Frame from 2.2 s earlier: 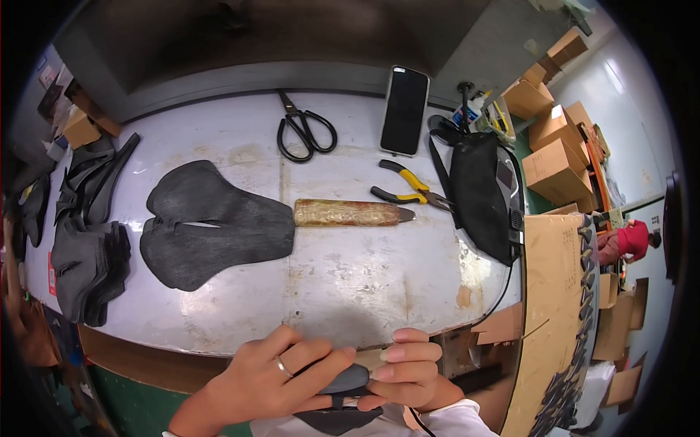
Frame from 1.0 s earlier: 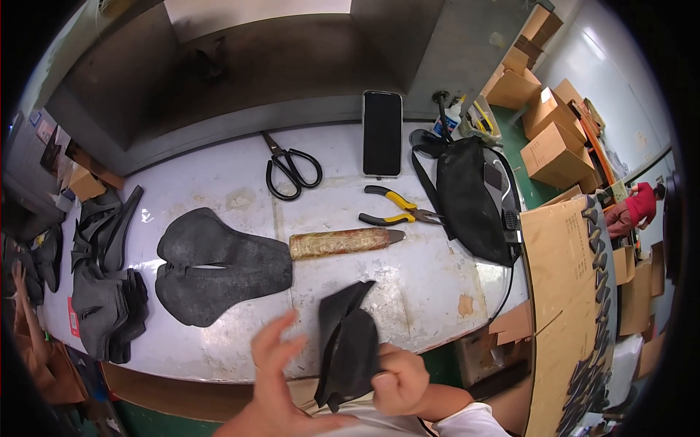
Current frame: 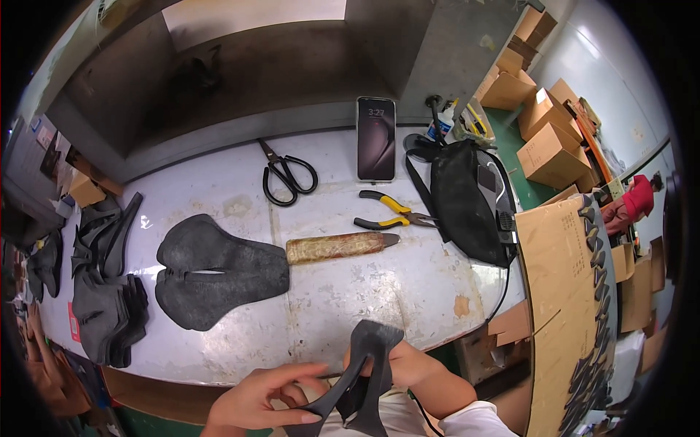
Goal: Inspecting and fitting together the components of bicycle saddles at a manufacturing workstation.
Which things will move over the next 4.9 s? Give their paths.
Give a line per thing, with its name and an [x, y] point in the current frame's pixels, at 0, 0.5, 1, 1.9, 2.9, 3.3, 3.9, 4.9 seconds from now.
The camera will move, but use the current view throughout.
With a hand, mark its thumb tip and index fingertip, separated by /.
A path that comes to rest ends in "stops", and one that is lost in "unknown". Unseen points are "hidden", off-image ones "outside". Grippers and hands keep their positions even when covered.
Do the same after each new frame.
black saddle shell with cover: [359, 385] [363, 394] [364, 406] [366, 392] [366, 385] [361, 387] [355, 368] [343, 351]
left hand: [308, 422]/[317, 357] [343, 409]/[348, 369] [342, 412]/[355, 382] [332, 406]/[340, 376] [326, 404]/[328, 371] [327, 409]/[330, 379] [329, 396]/[307, 345] [315, 384]/[291, 339]
right hand: [358, 366]/[348, 364] [380, 373]/[364, 379] [358, 389]/[360, 383] [346, 398]/[338, 379] [343, 411]/[319, 388] [366, 365]/[325, 384] [334, 409]/[313, 363] [348, 364]/[330, 339]

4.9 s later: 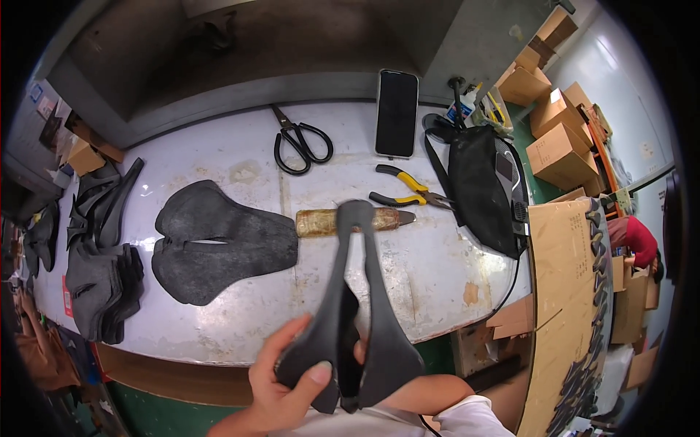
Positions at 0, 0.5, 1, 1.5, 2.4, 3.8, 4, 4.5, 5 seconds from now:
black saddle shell with cover: [352, 333] [319, 303] [291, 292] [293, 290] [243, 346] [282, 347] [318, 360] [311, 371] [266, 372]
left hand: [322, 369]/[298, 318] [297, 339]/[247, 292] [281, 338]/[238, 292] [293, 344]/[249, 297] [290, 359]/[276, 319] [336, 398]/[337, 362] [339, 399]/[343, 382] [306, 376]/[299, 368] [253, 324]/[292, 330]
right hand: [356, 348]/[336, 320] [342, 370]/[361, 399] [358, 398]/[341, 386] [395, 381]/[402, 328] [338, 372]/[339, 347] [343, 345]/[344, 362] [346, 351]/[368, 350] [337, 383]/[327, 383] [324, 360]/[340, 359]

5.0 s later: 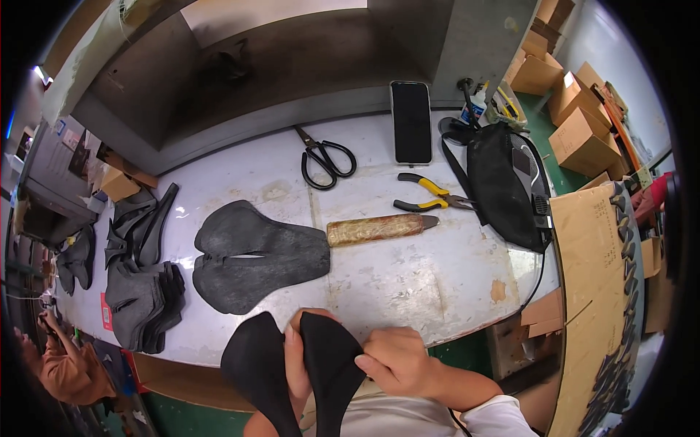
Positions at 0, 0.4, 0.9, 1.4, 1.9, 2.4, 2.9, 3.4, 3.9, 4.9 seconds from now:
black saddle shell with cover: [301, 371] [301, 376] [313, 391] [329, 390] [321, 382] [340, 362] [275, 312] [250, 333] [338, 375] [368, 379]
left hand: [288, 327]/[326, 332] [254, 342]/[328, 344] [296, 356]/[346, 322] [330, 376]/[349, 349] [302, 349]/[341, 339] [304, 329]/[350, 337] [334, 348]/[333, 321] [312, 359]/[285, 320] [316, 342]/[320, 321] [353, 337]/[358, 336]
right hand: [356, 360]/[371, 358] [358, 350]/[366, 360] [349, 346]/[361, 347] [364, 334]/[369, 340] [362, 320]/[364, 345] [376, 366]/[369, 387] [396, 336]/[383, 309] [353, 363]/[362, 343] [392, 302]/[391, 278] [367, 339]/[385, 346]

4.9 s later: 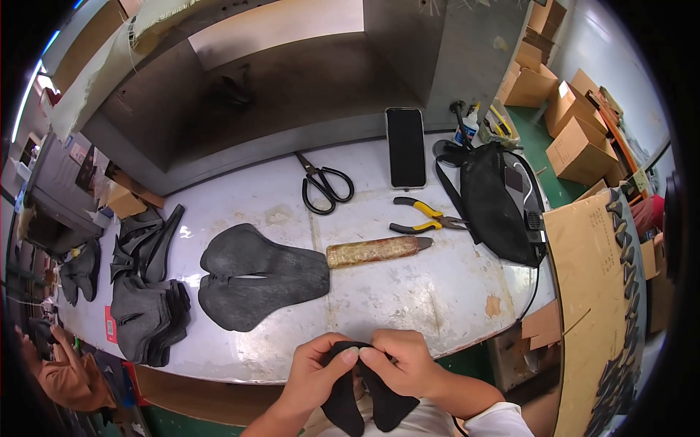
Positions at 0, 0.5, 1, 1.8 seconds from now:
black saddle shell with cover: [363, 388] [360, 316] [315, 61] [315, 61]
black saddle shell with cover: [232, 90] [232, 90] [233, 79] [216, 266]
left hand: [352, 351]/[356, 351] [349, 292]/[339, 273] [266, 102]/[259, 95] [152, 302]/[124, 299]
right hand: [364, 353]/[381, 360] [442, 312]/[409, 320] [437, 318]/[421, 323] [420, 317]/[411, 326]

